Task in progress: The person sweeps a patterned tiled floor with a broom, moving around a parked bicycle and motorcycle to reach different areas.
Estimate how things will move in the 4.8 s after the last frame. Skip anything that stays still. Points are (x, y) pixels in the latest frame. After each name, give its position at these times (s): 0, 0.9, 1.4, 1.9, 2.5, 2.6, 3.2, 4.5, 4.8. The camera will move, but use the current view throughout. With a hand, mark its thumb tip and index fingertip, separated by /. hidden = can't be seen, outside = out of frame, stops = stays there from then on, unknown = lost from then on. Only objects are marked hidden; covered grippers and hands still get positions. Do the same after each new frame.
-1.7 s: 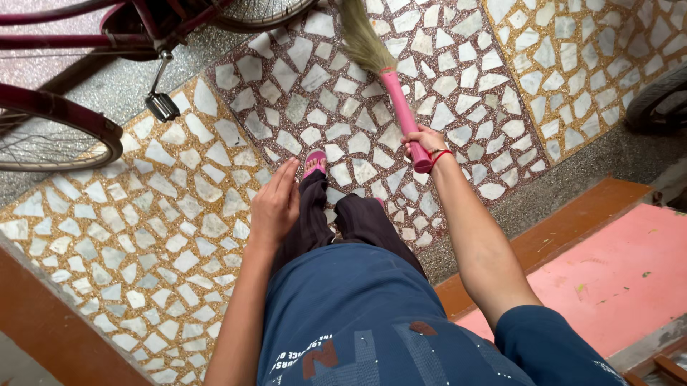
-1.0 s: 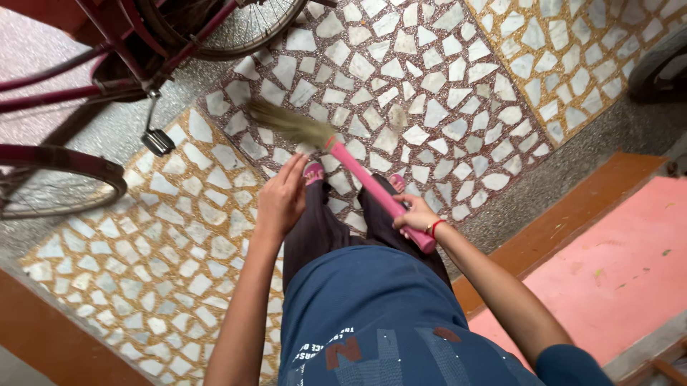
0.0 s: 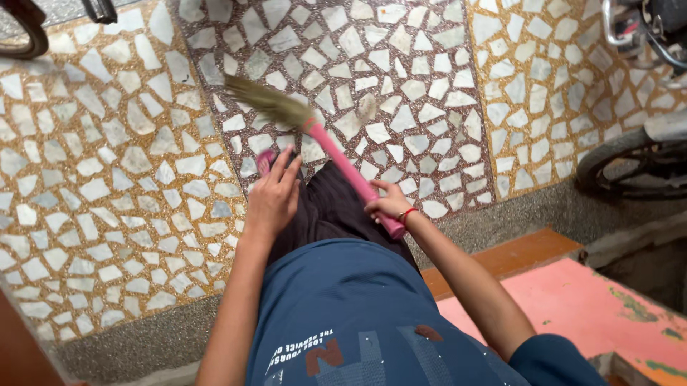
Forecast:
grass broom with pink handle: (322, 137) (272, 246) (284, 255) (367, 194) (322, 293) (326, 287) (428, 199) (432, 225) (393, 311)
left hand: (296, 183)/(297, 158) (271, 296)/(263, 277) (281, 331)/(250, 313) (308, 335)/(283, 320) (366, 331)/(349, 312) (372, 330)/(356, 312) (400, 344)/(382, 327) (406, 343)/(390, 326) (408, 341)/(392, 324)
right hand: (368, 211)/(367, 182) (356, 301)/(339, 269) (332, 285)/(329, 264) (396, 239)/(399, 218) (402, 324)/(383, 298) (403, 315)/(387, 289) (462, 261)/(460, 232) (494, 295)/(483, 264) (470, 327)/(442, 305)

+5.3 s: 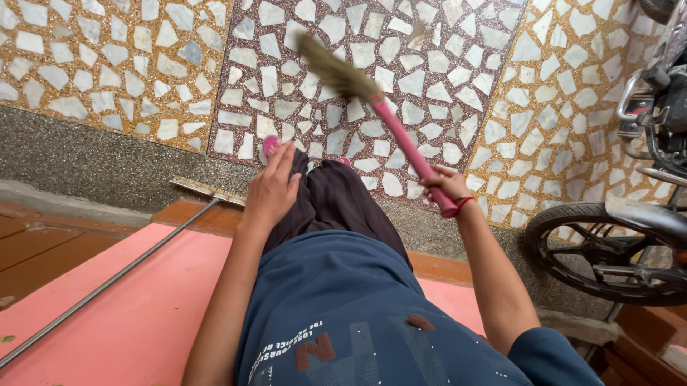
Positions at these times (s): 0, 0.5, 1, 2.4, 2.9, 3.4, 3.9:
grass broom with pink handle: (386, 116) (351, 58) (347, 7) outside outside outside outside
left hand: (298, 175)/(291, 145) (314, 124)/(313, 91) (308, 7)/outside outside outside outside outside
right hand: (423, 183)/(426, 166) (386, 177)/(391, 144) (376, 92)/(383, 79) outside outside outside outside

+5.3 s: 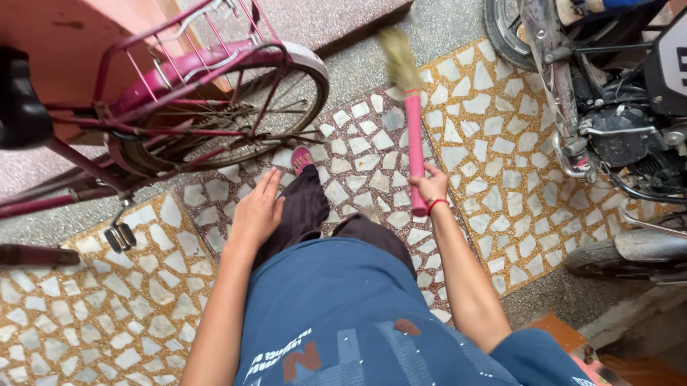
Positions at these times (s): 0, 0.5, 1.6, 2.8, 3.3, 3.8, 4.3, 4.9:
grass broom with pink handle: (413, 113) (386, 80) outside outside (348, 26) (431, 2) (449, 85) (437, 136)
left hand: (281, 200)/(276, 173) (272, 111)/(267, 80) (320, 10)/outside outside (341, 0)/outside (328, 27)/outside (269, 132)/(263, 108) (261, 147)/(256, 121)
right hand: (411, 179)/(421, 162) (522, 159)/(486, 136) outside (480, 42)/(489, 21) (450, 70)/(430, 60) (472, 87)/(475, 69) (494, 189)/(499, 166) (546, 193)/(529, 169)

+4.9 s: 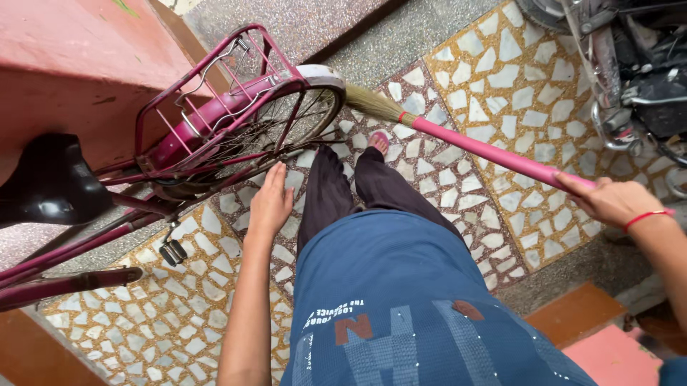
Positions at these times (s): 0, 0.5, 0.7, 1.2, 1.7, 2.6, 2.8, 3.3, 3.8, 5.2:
grass broom with pink handle: (462, 142) (480, 81) (433, 70) (422, 103) (469, 92) (364, 218) (367, 222) (405, 293) (376, 339) (358, 360)
left hand: (291, 189)/(283, 164) (343, 185)/(334, 160) (348, 178)/(338, 155) (359, 176)/(352, 151) (336, 196)/(330, 171) (289, 272)/(292, 248) (293, 288)/(294, 263) (341, 354)/(339, 333) (356, 378)/(353, 358) outside
right hand: (580, 198)/(561, 172) (586, 94)/(558, 77) (522, 77)/(500, 66) (493, 151)/(485, 135) (481, 160)/(491, 143) (385, 292)/(393, 284) (375, 293)/(384, 292) (419, 385)/(428, 342) outside/(419, 357) outside/(389, 382)

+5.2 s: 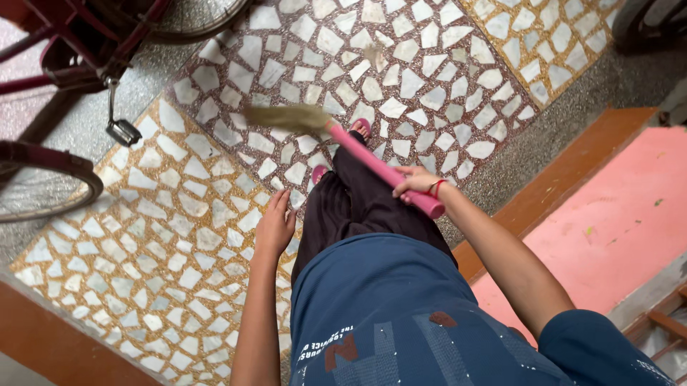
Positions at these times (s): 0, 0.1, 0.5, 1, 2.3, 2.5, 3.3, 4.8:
grass broom with pink handle: (346, 139) (373, 119) (426, 72) (434, 125) (348, 66) (305, 110) (339, 9) outside
left hand: (293, 212)/(287, 190) (294, 206)/(288, 184) (318, 124)/(319, 101) (380, 46)/(397, 36) outside outside outside outside
right hand: (397, 196)/(392, 168) (415, 178)/(416, 152) (464, 194)/(469, 154) (387, 259)/(417, 232) (244, 52)/(278, 83) (160, 60)/(203, 105) outside outside

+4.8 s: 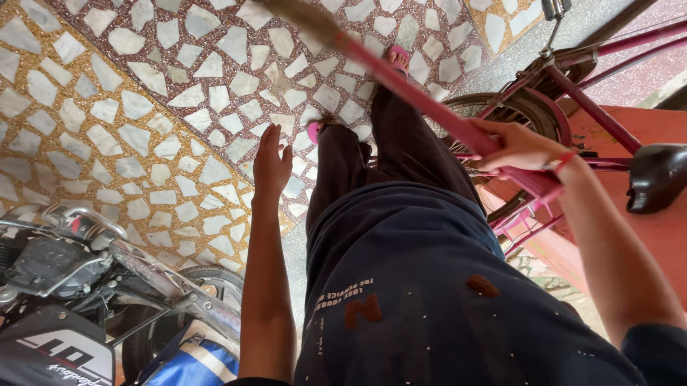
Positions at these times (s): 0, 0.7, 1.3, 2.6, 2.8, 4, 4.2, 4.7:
grass broom with pink handle: (392, 77) (303, 115) (482, 10) outside outside outside outside outside
left hand: (288, 147)/(278, 126) (296, 143)/(285, 120) (272, 147)/(259, 127) (267, 27)/(250, 3) (264, 22)/(246, 3) outside outside outside
right hand: (477, 168)/(464, 119) (383, 172)/(360, 144) (492, 90)/(498, 64) outside outside outside outside outside

